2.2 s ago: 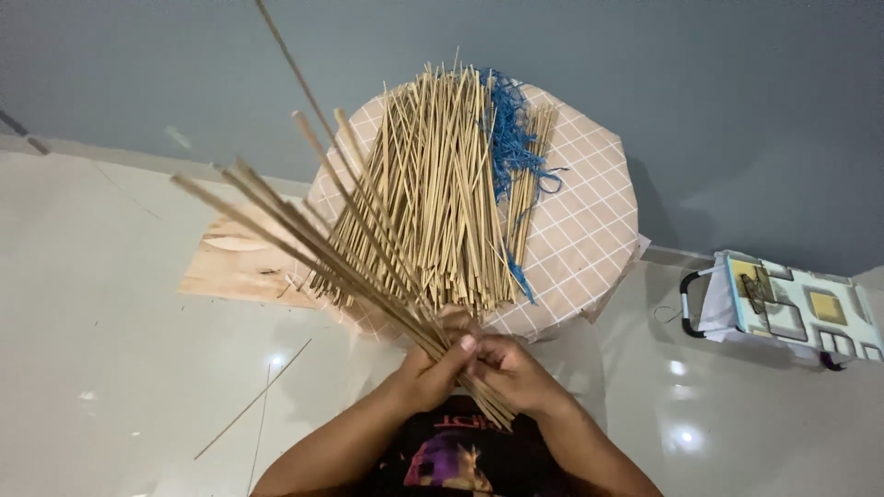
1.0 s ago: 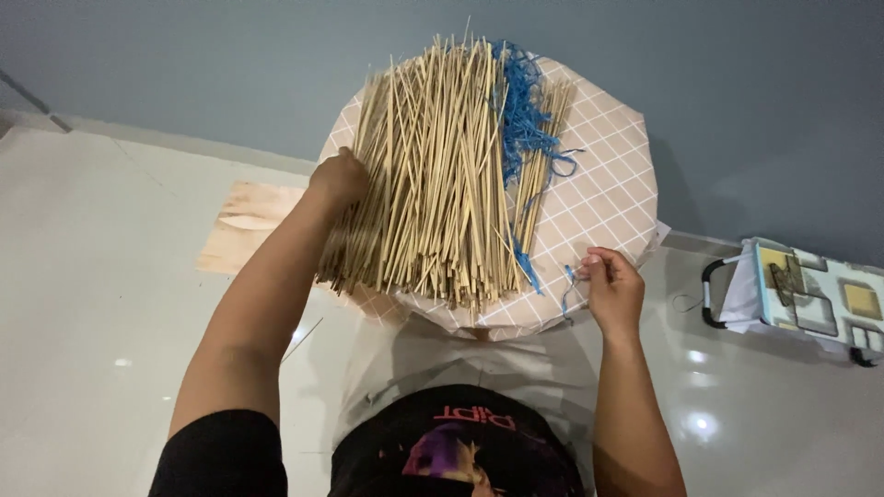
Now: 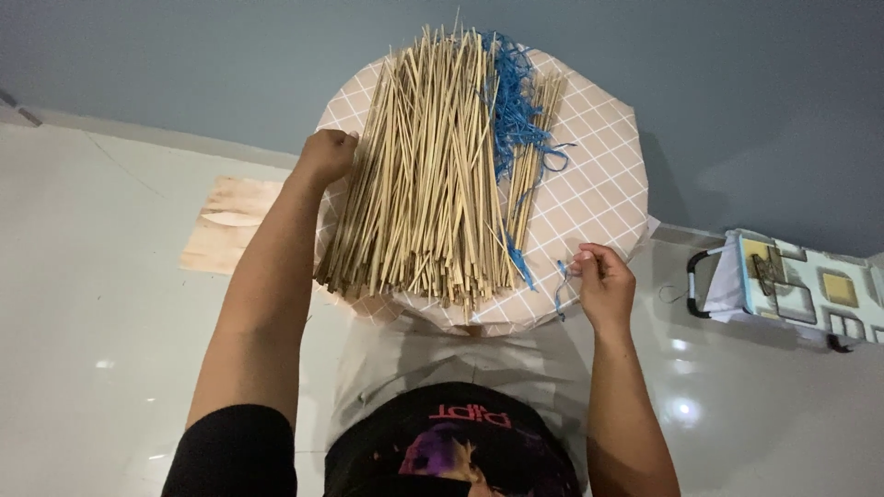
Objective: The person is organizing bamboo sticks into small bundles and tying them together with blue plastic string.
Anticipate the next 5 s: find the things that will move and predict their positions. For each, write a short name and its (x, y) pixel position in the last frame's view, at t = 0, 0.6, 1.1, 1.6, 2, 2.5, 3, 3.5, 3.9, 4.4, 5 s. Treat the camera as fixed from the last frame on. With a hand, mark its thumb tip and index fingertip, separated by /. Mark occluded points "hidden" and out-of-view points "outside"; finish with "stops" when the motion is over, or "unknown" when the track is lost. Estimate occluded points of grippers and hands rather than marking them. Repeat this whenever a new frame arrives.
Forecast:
bundle of bamboo sticks: (525, 166) (527, 165) (533, 161) (573, 179) (490, 124) (469, 151) (374, 190) (426, 170) (476, 163) (509, 165) (496, 170)
piece of blue plastic string: hidden hidden hidden (569, 203) (454, 158) (404, 253) (417, 347) (462, 312) (498, 283) (506, 267) (504, 288)
left hand: (351, 137)/(350, 146) (531, 222)/(518, 221) (539, 207)/(524, 203) (585, 168)/(584, 183) (485, 119)/(517, 120) (425, 165)/(487, 168) (399, 278)/(424, 260) (447, 258)/(461, 239) (489, 254)/(474, 199) (516, 285)/(503, 267) (508, 293)/(504, 281)
right hand: (589, 255)/(581, 248) (583, 257)/(579, 250) (578, 254)/(573, 247) (579, 256)/(571, 247) (577, 254)/(572, 247) (576, 255)/(570, 247) (523, 131)/(547, 78) (470, 350)/(453, 335) (497, 299)/(487, 294) (500, 300)/(515, 257) (508, 302)/(501, 291)

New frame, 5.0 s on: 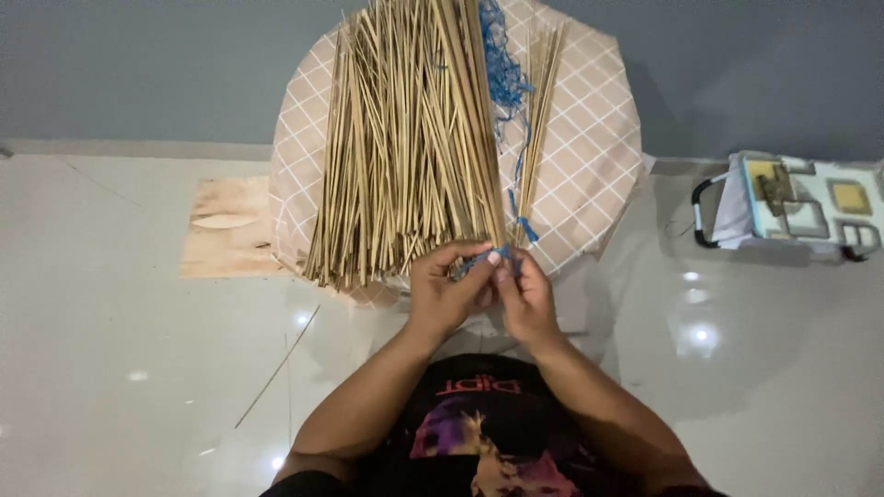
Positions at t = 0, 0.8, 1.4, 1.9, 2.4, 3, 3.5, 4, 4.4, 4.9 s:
bundle of bamboo sticks: (474, 131) (422, 82) (422, 43) (400, 42) (422, 39) (491, 52) (452, 71) (486, 79) (499, 82) (692, 95)
piece of blue plastic string: (495, 255) (492, 266) (482, 272) (477, 280) (485, 284) (513, 292) (506, 294) (505, 303) (504, 312) (516, 322)
left hand: (498, 261)/(493, 249) (484, 268)/(480, 262) (469, 261)/(473, 265) (465, 266)/(473, 275) (489, 253)/(504, 240) (516, 268)/(517, 274) (499, 272)/(505, 280) (498, 279)/(491, 294) (496, 286)/(492, 301) (514, 302)/(522, 290)
right hand: (502, 268)/(493, 259) (494, 284)/(487, 269) (488, 289)/(477, 272) (494, 294)/(484, 296) (496, 292)/(488, 287) (506, 286)/(495, 265) (500, 289)/(492, 269) (498, 296)/(489, 295) (497, 299)/(482, 295) (518, 271)/(485, 275)

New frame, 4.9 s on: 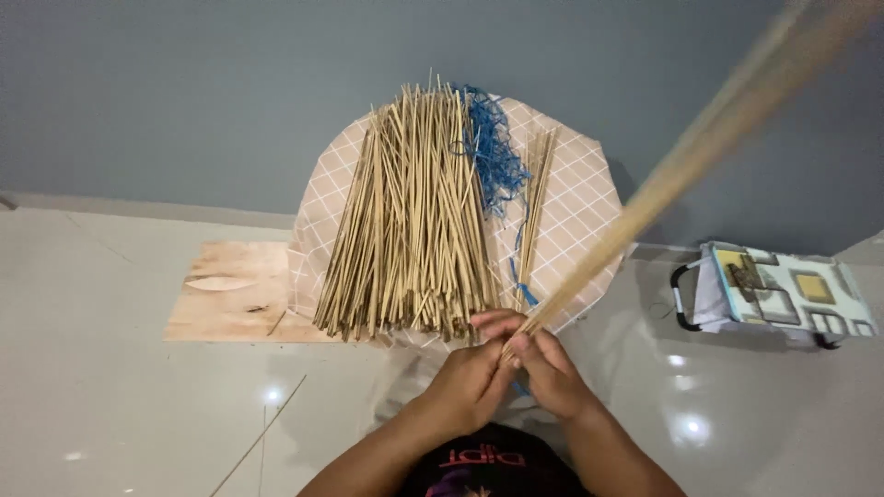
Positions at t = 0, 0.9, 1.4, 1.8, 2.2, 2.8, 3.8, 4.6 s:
bundle of bamboo sticks: (656, 193) (661, 199) (558, 174) (472, 195) (466, 221) (472, 222) hidden hidden
piece of blue plastic string: (517, 385) (489, 387) (466, 396) (463, 395) (454, 398) (458, 398) (466, 398) (495, 132)
left hand: (515, 365)/(521, 354) (509, 383)/(497, 397) (480, 377)/(467, 399) (476, 379)/(465, 401) (467, 378)/(456, 400) (471, 377)/(460, 401) (479, 381)/(462, 404) (494, 163)/(497, 141)
right hand: (517, 336)/(487, 339) (579, 305)/(561, 319) (538, 264)/(532, 284) (479, 240)/(491, 264) (466, 247)/(496, 276) (480, 260)/(486, 267) (519, 264)/(518, 254) (526, 281)/(521, 266)

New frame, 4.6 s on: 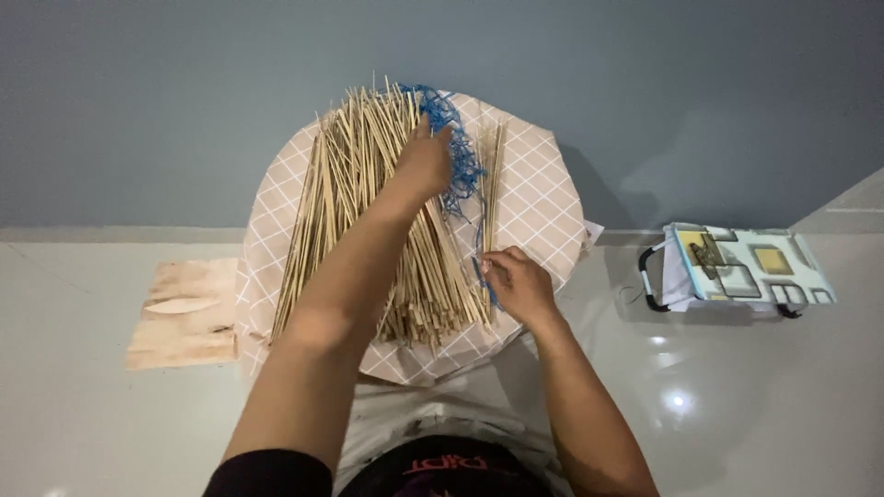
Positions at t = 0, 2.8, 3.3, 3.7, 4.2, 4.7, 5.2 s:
bundle of bamboo sticks: (489, 214) (516, 187) (518, 188) (510, 194) (521, 180) (552, 182) (530, 195)
piece of blue plastic string: (489, 287) (522, 262) (521, 262) (518, 264) (534, 263) (498, 281) (447, 308)
left hand: (446, 159)/(448, 136) (491, 476)/(512, 480) (487, 483)/(509, 466) (487, 482)/(507, 466) (483, 472)/(501, 459) (454, 370)/(460, 363) (456, 334)/(464, 323)
right hand: (489, 274)/(483, 260) (528, 259)/(537, 240) (531, 253)/(536, 236) (527, 253)/(530, 237) (543, 250)/(551, 229) (523, 268)/(527, 230) (479, 315)/(493, 283)

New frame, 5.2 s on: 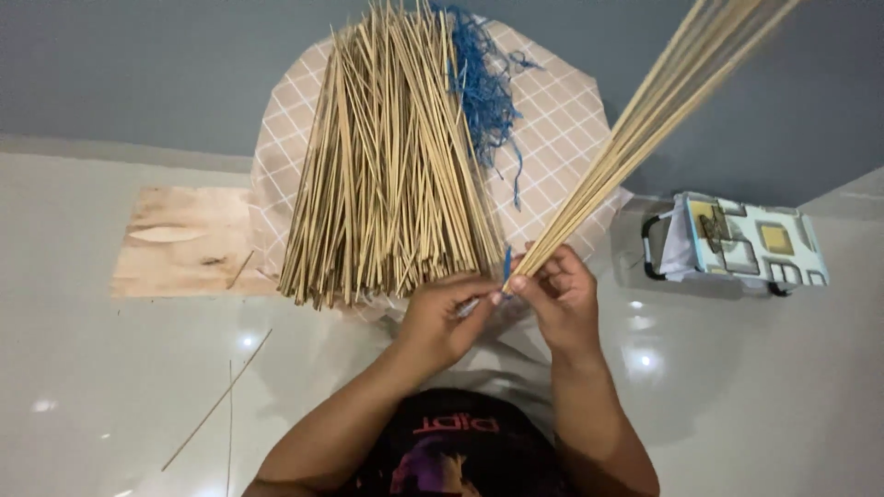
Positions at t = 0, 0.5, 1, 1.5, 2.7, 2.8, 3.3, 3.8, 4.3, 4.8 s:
bundle of bamboo sticks: (615, 159) (532, 170) (553, 190) (655, 212) (475, 165) (481, 167) hidden hidden hidden hidden
piece of blue plastic string: (504, 280) (495, 328) (488, 320) (491, 315) (448, 374) (450, 373) (461, 317) (480, 317) (531, 61) (521, 123)
left hand: (495, 303)/(505, 292) (489, 328)/(485, 330) (489, 315)/(479, 328) (473, 297)/(488, 310) (451, 372)/(457, 381) (449, 377)/(457, 378) (452, 323)/(449, 318) (434, 360)/(444, 340) (283, 246)/(278, 232) (306, 183)/(288, 192)
right hand: (513, 282)/(530, 249) (503, 306)/(495, 278) (504, 302)/(499, 265) (545, 294)/(542, 285) (462, 167)/(476, 177) (470, 170)/(479, 174) (467, 335)/(453, 285) (528, 306)/(517, 288) (575, 61)/(565, 59) (545, 88)/(532, 83)

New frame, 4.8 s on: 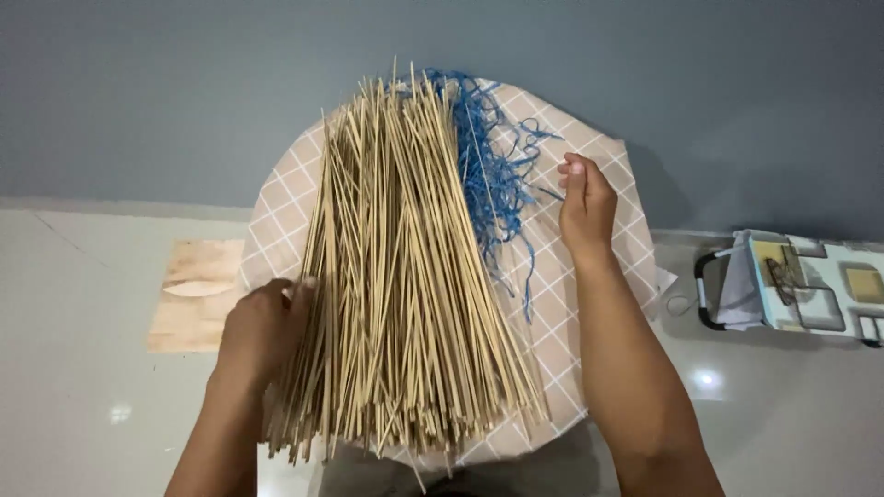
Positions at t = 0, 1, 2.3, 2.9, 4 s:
piece of blue plastic string: (552, 193) (553, 195) (553, 233) stops
handful of loose bamboo sticks: (307, 283) (301, 289) (259, 334) (292, 330) (394, 290)
left hand: (308, 292)/(292, 294) (305, 293)/(305, 297) (268, 384)/(293, 401) (379, 477)/(395, 442) (431, 439)/(447, 417)
right hand: (580, 167)/(564, 158) (581, 169)/(566, 163) (742, 212)/(692, 244) outside (458, 461)/(436, 457)

